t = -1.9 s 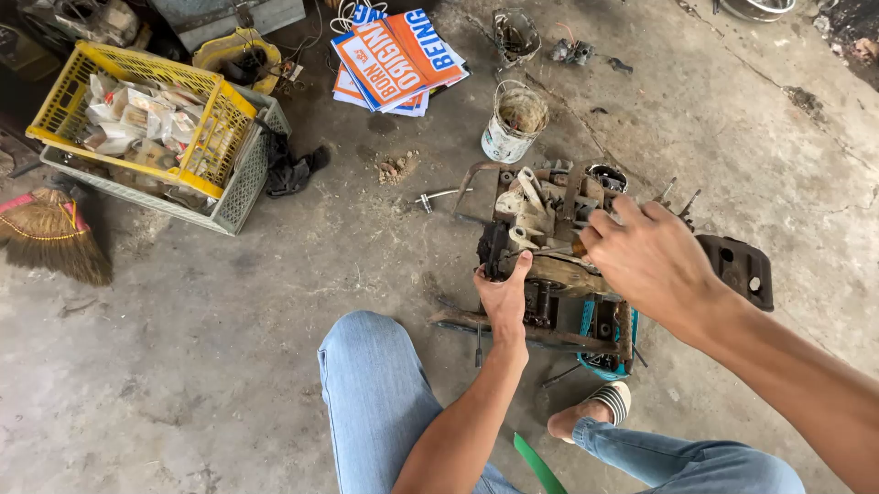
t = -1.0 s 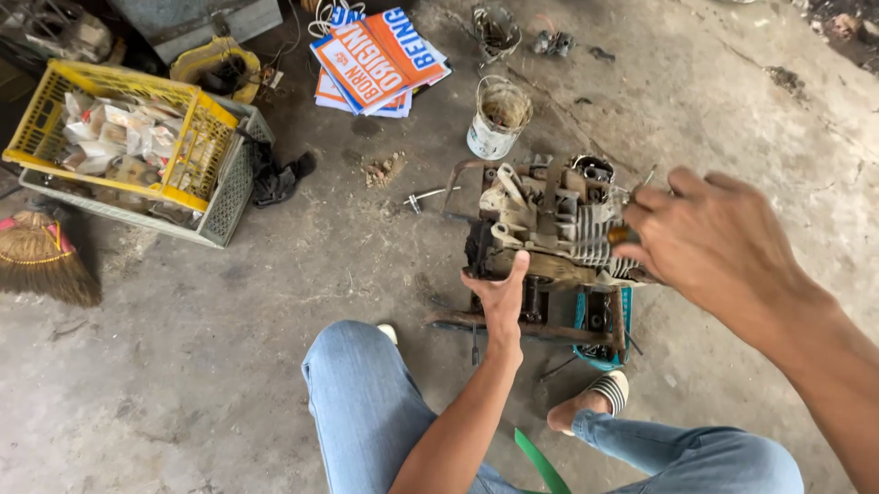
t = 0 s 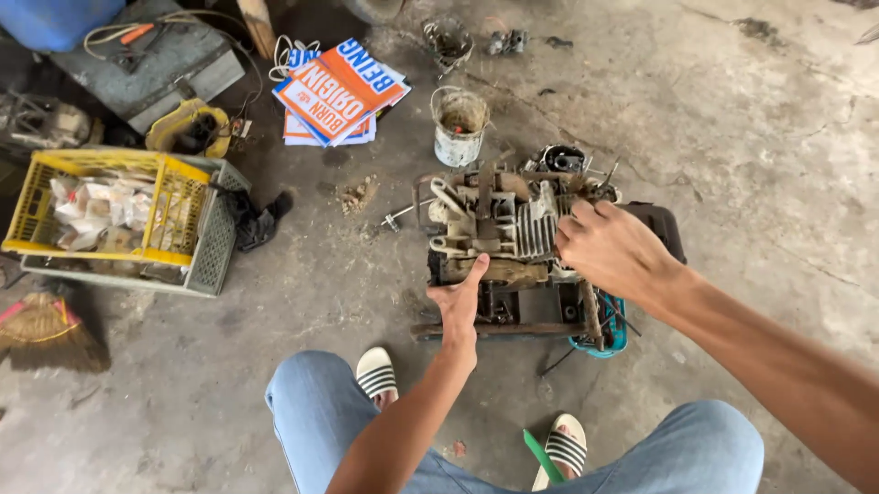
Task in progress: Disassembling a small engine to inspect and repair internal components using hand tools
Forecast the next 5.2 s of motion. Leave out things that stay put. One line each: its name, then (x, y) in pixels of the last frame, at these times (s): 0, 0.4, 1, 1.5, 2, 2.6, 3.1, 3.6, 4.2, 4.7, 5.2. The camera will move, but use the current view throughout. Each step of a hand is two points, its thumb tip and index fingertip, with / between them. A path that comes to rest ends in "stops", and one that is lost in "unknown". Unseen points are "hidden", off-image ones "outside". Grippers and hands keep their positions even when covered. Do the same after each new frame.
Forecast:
screwdriver with amber and black handle: (560, 242) (558, 236) (529, 239) (539, 229) (532, 236) (491, 242) (495, 219) (566, 245) (562, 237) (543, 238) (550, 239)
left hand: (490, 253)/(430, 286) (491, 253)/(432, 284) (487, 253)/(430, 283) (491, 255)/(436, 282) (490, 252)/(434, 280) (476, 245)/(444, 268) (477, 246)/(442, 268) (490, 263)/(440, 275) (495, 250)/(434, 268) (494, 249)/(436, 268) (497, 259)/(447, 264)
right hand: (570, 251)/(578, 233) (563, 243)/(590, 225) (539, 234)/(555, 222) (547, 240)/(563, 213) (550, 238)/(562, 221) (505, 232)/(522, 226) (505, 225)/(524, 200) (602, 229)/(609, 235) (569, 240)/(600, 228) (561, 236)/(577, 228) (563, 242)/(589, 225)

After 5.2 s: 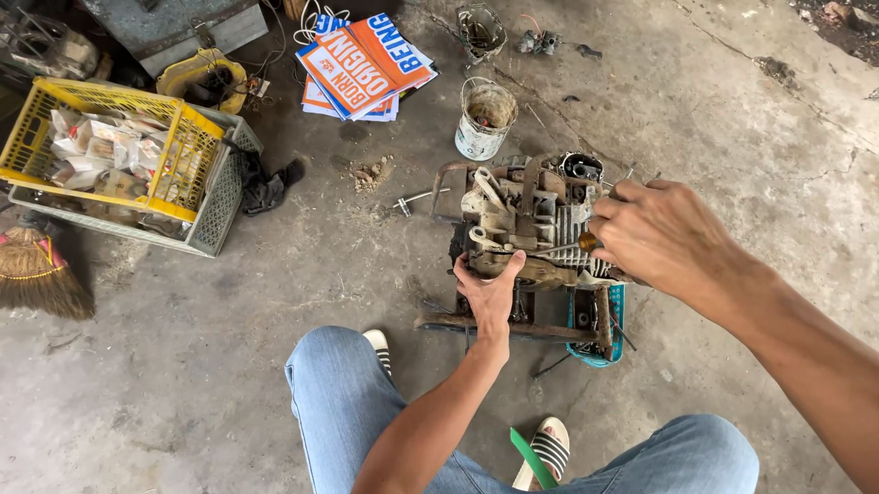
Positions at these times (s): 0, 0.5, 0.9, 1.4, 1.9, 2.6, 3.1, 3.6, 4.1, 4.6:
screwdriver with amber and black handle: (588, 243) (577, 230) (578, 224) (614, 253) (592, 257) (593, 265) (589, 254) (603, 269) (578, 241) (533, 249)
left hand: (525, 257)/(468, 256) (527, 250)/(470, 255) (525, 256)/(469, 257) (524, 258)/(469, 257) (523, 251)/(468, 254) (525, 253)/(470, 254) (525, 251)/(468, 254) (523, 252)/(468, 254) (484, 260)/(450, 264) (496, 245)/(466, 265)
right hand: (601, 247)/(631, 233) (583, 238)/(611, 219) (592, 236)/(602, 206) (625, 262)/(662, 252) (604, 261)/(623, 252) (610, 267)/(622, 261) (604, 260)/(622, 248) (611, 272)/(632, 264) (583, 249)/(618, 231) (547, 240)/(563, 240)

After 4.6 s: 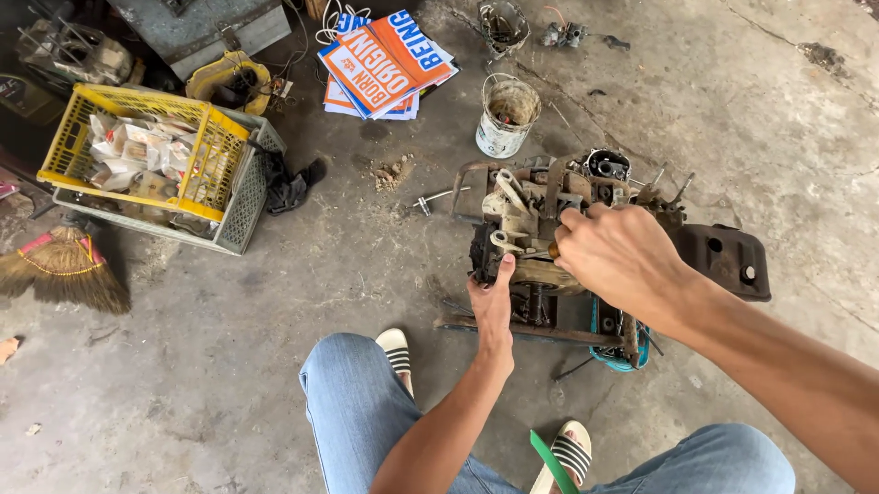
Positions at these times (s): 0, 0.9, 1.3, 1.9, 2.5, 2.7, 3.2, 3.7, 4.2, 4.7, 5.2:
screwdriver with amber and black handle: (555, 251) (566, 242) (550, 251) (548, 263) (586, 250) (601, 269) (608, 293) (614, 265) (619, 274) (707, 358) (653, 324)
small engine with rusty muffler: (556, 229) (563, 231) (553, 235) (575, 227) (566, 235) (567, 235) (571, 233) (562, 231) (561, 229) (562, 238) (538, 235)
left hand: (517, 245)/(487, 265) (516, 244)/(488, 261) (524, 262)/(483, 271) (529, 257)/(484, 268) (529, 267)/(463, 273) (532, 265)/(467, 269) (535, 262)/(478, 259) (534, 266)/(464, 262) (532, 260)/(468, 259) (523, 267)/(466, 264) (507, 258)/(443, 261)
right hand: (569, 242)/(586, 242) (580, 243)/(597, 235) (561, 243)/(579, 238) (572, 259)/(575, 262) (602, 250)/(633, 245) (614, 268)/(655, 270) (614, 297)/(638, 292) (632, 266)/(652, 266) (624, 278)/(647, 270) (725, 369)/(734, 356) (652, 336)/(656, 319)

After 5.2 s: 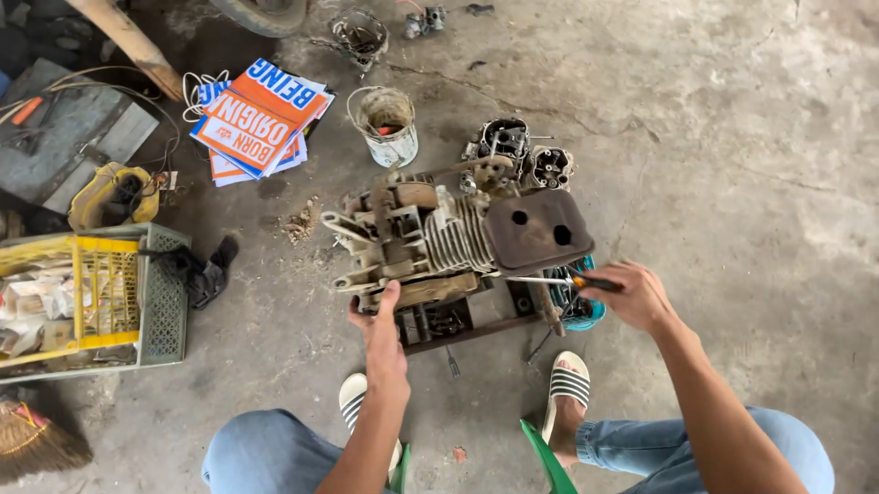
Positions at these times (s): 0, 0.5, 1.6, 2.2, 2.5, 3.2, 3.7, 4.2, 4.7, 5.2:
screwdriver with amber and black handle: (580, 281) (554, 290) (545, 284) (553, 299) (578, 278) hidden hidden (524, 305) (540, 273) (518, 280)
left hand: (395, 279)/(352, 299) (390, 291)/(357, 294) (400, 286)/(357, 291) (393, 287)/(354, 291) (398, 287)/(354, 294) (398, 280)/(349, 295) (400, 283)/(355, 298) (392, 276)/(351, 292) (411, 284)/(372, 305) (405, 281)/(368, 300)
right hand: (582, 294)/(582, 275) (554, 302)/(559, 283) (549, 291)/(554, 276) (556, 305)/(562, 286) (578, 290)/(579, 268) (538, 286)/(539, 282) (526, 292)/(526, 282) (519, 316)/(521, 298) (537, 281)/(536, 265) (516, 282)/(518, 268)

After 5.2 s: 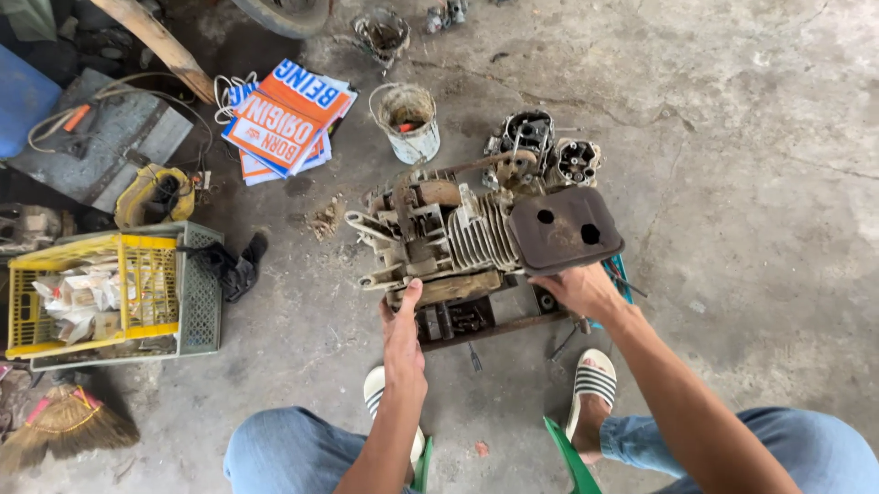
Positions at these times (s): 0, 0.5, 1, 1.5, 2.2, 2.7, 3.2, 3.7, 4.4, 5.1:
screwdriver with amber and black handle: (536, 279) (535, 282) (532, 281) (533, 277) hidden hidden (622, 331) (467, 261) (470, 258) (468, 227)
left hand: (418, 280)/(384, 298) (412, 274)/(381, 296) (417, 269)/(385, 290) (417, 271)/(388, 288) (416, 270)/(381, 293) (424, 273)/(391, 294) (426, 279)/(405, 284) (426, 278)/(396, 283) (428, 268)/(398, 281) (429, 265)/(401, 282)
right hand: (533, 281)/(535, 267) (530, 290)/(532, 270) (526, 287)/(533, 272) (532, 279)/(540, 260) (545, 276)/(550, 263) (575, 275)/(578, 258) (654, 353)/(648, 309) (484, 262)/(494, 253) (476, 213)/(470, 234) (461, 187)/(449, 212)

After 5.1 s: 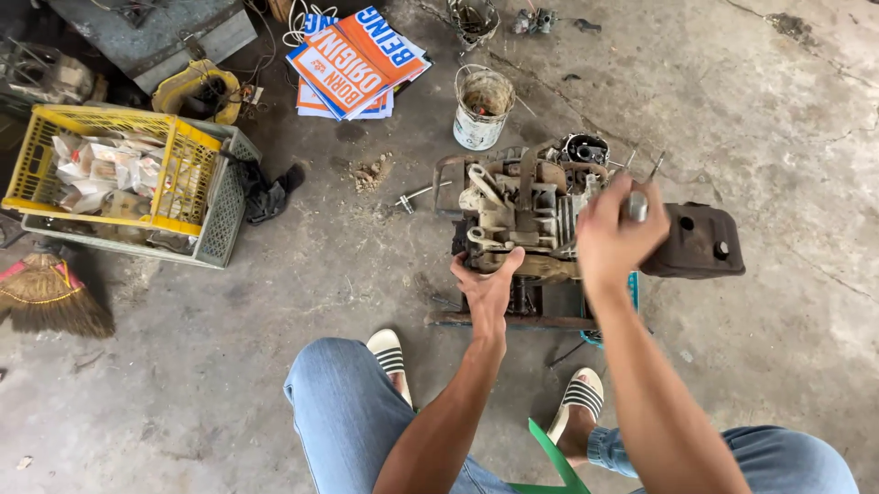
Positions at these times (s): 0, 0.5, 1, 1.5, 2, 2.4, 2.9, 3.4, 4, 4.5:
screwdriver with amber and black handle: (618, 214) (615, 244) (618, 230) (623, 184) (619, 192) (623, 247) (623, 215) (641, 335) (698, 371) (493, 224)
small engine with rusty muffler: (551, 221) (551, 221) (549, 216) (550, 218) (550, 221) (551, 220) (551, 219) (565, 223) (564, 218) (534, 247)
left hand: (523, 244)/(467, 255) (528, 250)/(468, 258) (522, 245)/(468, 255) (526, 247)/(467, 260) (523, 248)/(467, 260) (525, 251)/(468, 261) (524, 247)/(469, 258) (517, 260)/(477, 258) (464, 269)/(463, 269) (497, 279)/(495, 272)
right hand: (624, 175)/(605, 195) (638, 206)/(618, 233) (629, 187)/(610, 214) (625, 159)/(606, 172) (626, 164)/(606, 181) (641, 207)/(620, 224) (623, 173)/(612, 195) (625, 353)/(625, 337) (757, 380)/(749, 356) (494, 248)/(489, 210)

